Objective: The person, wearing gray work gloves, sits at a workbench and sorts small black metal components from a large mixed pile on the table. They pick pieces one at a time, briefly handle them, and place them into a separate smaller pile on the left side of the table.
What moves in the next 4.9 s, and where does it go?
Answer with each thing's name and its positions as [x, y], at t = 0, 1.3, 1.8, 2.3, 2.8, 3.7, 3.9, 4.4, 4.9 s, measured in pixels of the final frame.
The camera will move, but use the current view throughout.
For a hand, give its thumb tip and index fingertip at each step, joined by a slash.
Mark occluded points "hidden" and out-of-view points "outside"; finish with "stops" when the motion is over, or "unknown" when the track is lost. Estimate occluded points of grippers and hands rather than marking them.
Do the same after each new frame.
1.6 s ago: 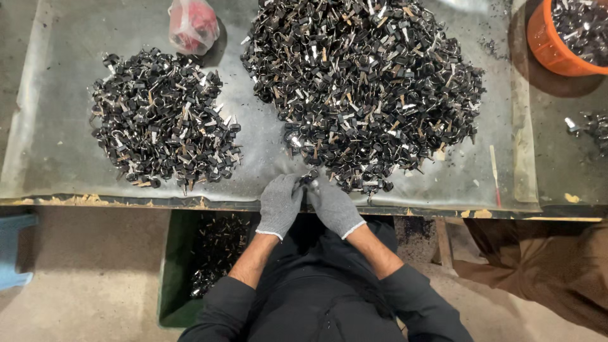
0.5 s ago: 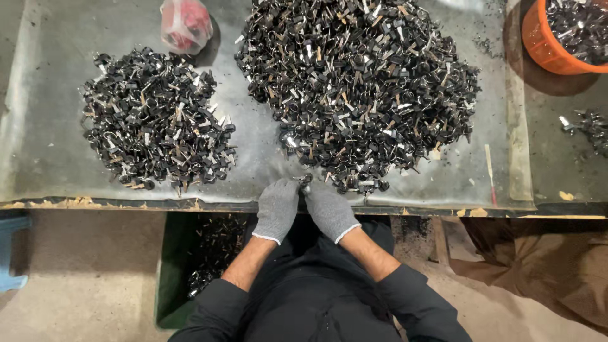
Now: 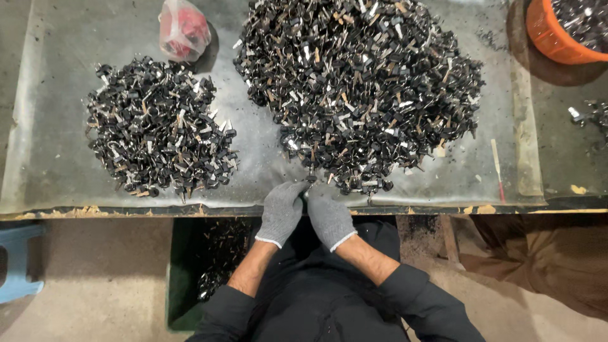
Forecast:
left hand: [295, 199]/[304, 184] [306, 168]/[311, 158] [296, 191]/[297, 181] [299, 189]/[298, 180] [299, 192]/[299, 183] [298, 193]/[300, 185] [299, 193]/[300, 187] [295, 191]/[302, 179] [295, 189]/[302, 173]
right hand: [317, 200]/[320, 193] [310, 196]/[320, 175] [309, 195]/[311, 167] [309, 196]/[318, 179] [314, 196]/[315, 175] [313, 193]/[317, 168] [311, 195]/[314, 181] [311, 193]/[316, 180] [311, 193]/[311, 166]

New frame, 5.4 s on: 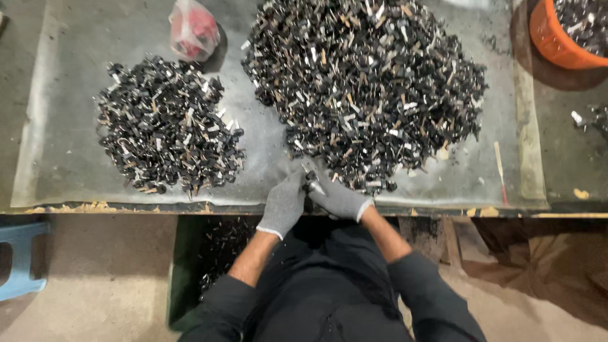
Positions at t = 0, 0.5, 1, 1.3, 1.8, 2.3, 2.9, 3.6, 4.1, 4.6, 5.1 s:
black-headed metal component: [310, 174] [310, 186] [308, 187] [307, 182] [306, 179] [317, 176] [313, 180] [312, 184] [312, 182] [313, 179] [317, 182]
left hand: [298, 190]/[303, 176] [299, 191]/[297, 189] [298, 192]/[306, 180] [304, 194]/[302, 182] [303, 198]/[305, 187] [308, 181]/[308, 173] [304, 191]/[308, 183] [304, 190]/[307, 182] [301, 189]/[305, 181] [300, 193]/[306, 180] [305, 191]/[302, 190]
right hand: [312, 189]/[318, 180] [317, 198]/[319, 190] [305, 206]/[308, 205] [321, 194]/[332, 191] [316, 190]/[322, 169] [322, 189]/[333, 186] [323, 189]/[327, 169] [323, 190]/[325, 163] [318, 194]/[320, 166] [318, 195]/[320, 190] [320, 196]/[325, 189]

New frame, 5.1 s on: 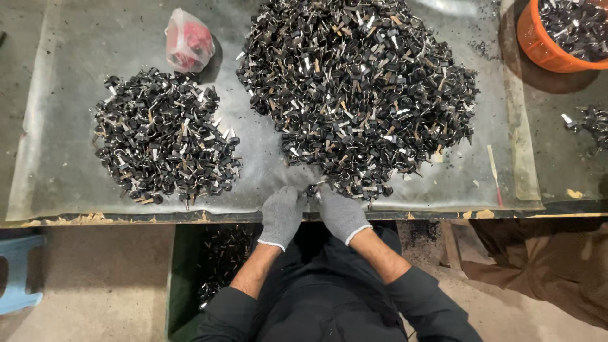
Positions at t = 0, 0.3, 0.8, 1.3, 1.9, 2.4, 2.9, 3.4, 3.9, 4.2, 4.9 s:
black-headed metal component: [313, 188] [311, 184] [253, 166] [232, 134] stops
left hand: [302, 197]/[299, 196] [300, 200]/[299, 198] [285, 172]/[278, 176] [319, 189]/[318, 181] [297, 195]/[299, 187] [299, 192]/[300, 190] [296, 192]/[297, 186] [302, 192]/[302, 185] [295, 191]/[293, 171] [297, 195]/[302, 179] [297, 194]/[301, 181]
right hand: [317, 202]/[322, 194] [315, 202]/[320, 191] [311, 202]/[310, 194] [324, 210]/[323, 193] [308, 200]/[314, 168] [321, 200]/[317, 171] [313, 199]/[317, 177] [314, 193]/[317, 188] [314, 198]/[319, 189] [304, 198]/[308, 193] [314, 192]/[321, 181]

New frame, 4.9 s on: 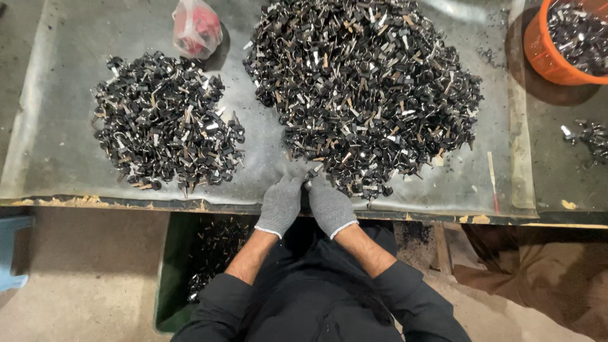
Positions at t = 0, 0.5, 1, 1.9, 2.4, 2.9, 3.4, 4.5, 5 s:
left hand: [296, 190]/[300, 177] [298, 195]/[302, 177] [299, 189]/[298, 188] [285, 185]/[281, 177] [311, 188]/[303, 178] [311, 180]/[308, 176] [295, 190]/[295, 173] [297, 191]/[297, 185] [295, 190]/[299, 177]
right hand: [313, 189]/[320, 178] [315, 194]/[321, 173] [314, 190]/[321, 180] [311, 199]/[321, 185] [312, 213]/[318, 201] [309, 210]/[316, 199] [307, 199]/[318, 185] [316, 192]/[321, 175] [314, 194]/[317, 188]

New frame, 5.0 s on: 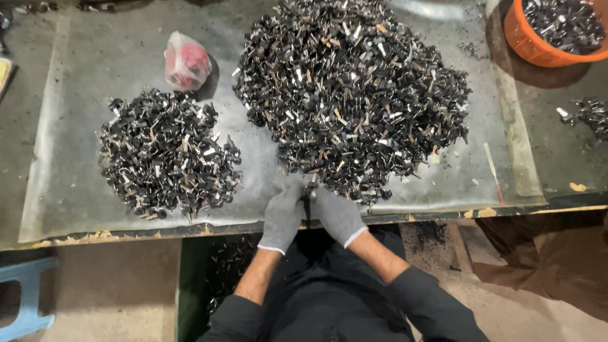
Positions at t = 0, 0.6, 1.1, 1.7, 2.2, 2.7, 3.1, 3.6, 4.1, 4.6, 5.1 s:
black-headed metal component: hidden hidden hidden hidden [299, 187] [304, 184] [310, 188] [309, 190] [309, 196] [304, 195] hidden
left hand: [297, 202]/[299, 189] [298, 205]/[295, 203] [301, 206]/[298, 206] [333, 185]/[324, 181] [303, 201]/[297, 184] [298, 201]/[300, 194] [301, 202]/[302, 198] [297, 204]/[301, 186] [303, 207]/[299, 202] [292, 205]/[282, 194] [316, 204]/[316, 194]
right hand: [316, 204]/[319, 198] [313, 206]/[315, 194] [315, 208]/[319, 180] [328, 222]/[331, 211] [322, 211]/[324, 198] [315, 199]/[317, 178] [316, 203]/[321, 196] [314, 213]/[318, 203] [320, 209]/[324, 197] [311, 212]/[318, 200] [317, 223]/[316, 210]

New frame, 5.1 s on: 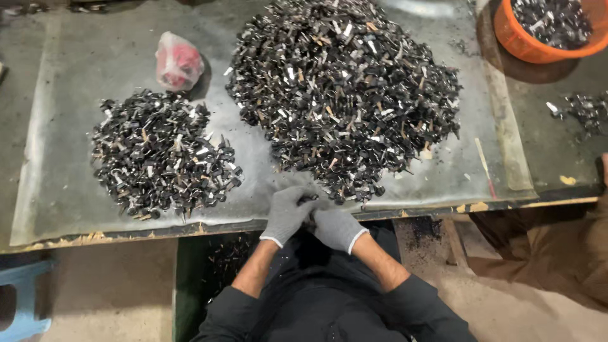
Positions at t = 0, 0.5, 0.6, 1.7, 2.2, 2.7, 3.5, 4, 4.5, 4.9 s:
black-headed metal component: hidden [297, 186] [298, 184] [309, 188] [304, 190] [308, 192] [310, 186] [301, 188] [304, 184] [303, 194]
left hand: [311, 201]/[311, 192] [299, 200]/[301, 193] [294, 202]/[291, 192] [300, 203]/[301, 200] [298, 199]/[300, 193] [297, 204]/[297, 197] [296, 205]/[299, 197] [291, 204]/[291, 187] [297, 207]/[293, 195] [296, 211]/[293, 210]
right hand: [312, 221]/[312, 207] [315, 205]/[323, 199] [310, 212]/[311, 194] [323, 206]/[319, 193] [309, 209]/[313, 196] [313, 207]/[315, 200] [318, 200]/[319, 194] [309, 205]/[313, 201] [306, 205]/[307, 196] [313, 210]/[317, 203]

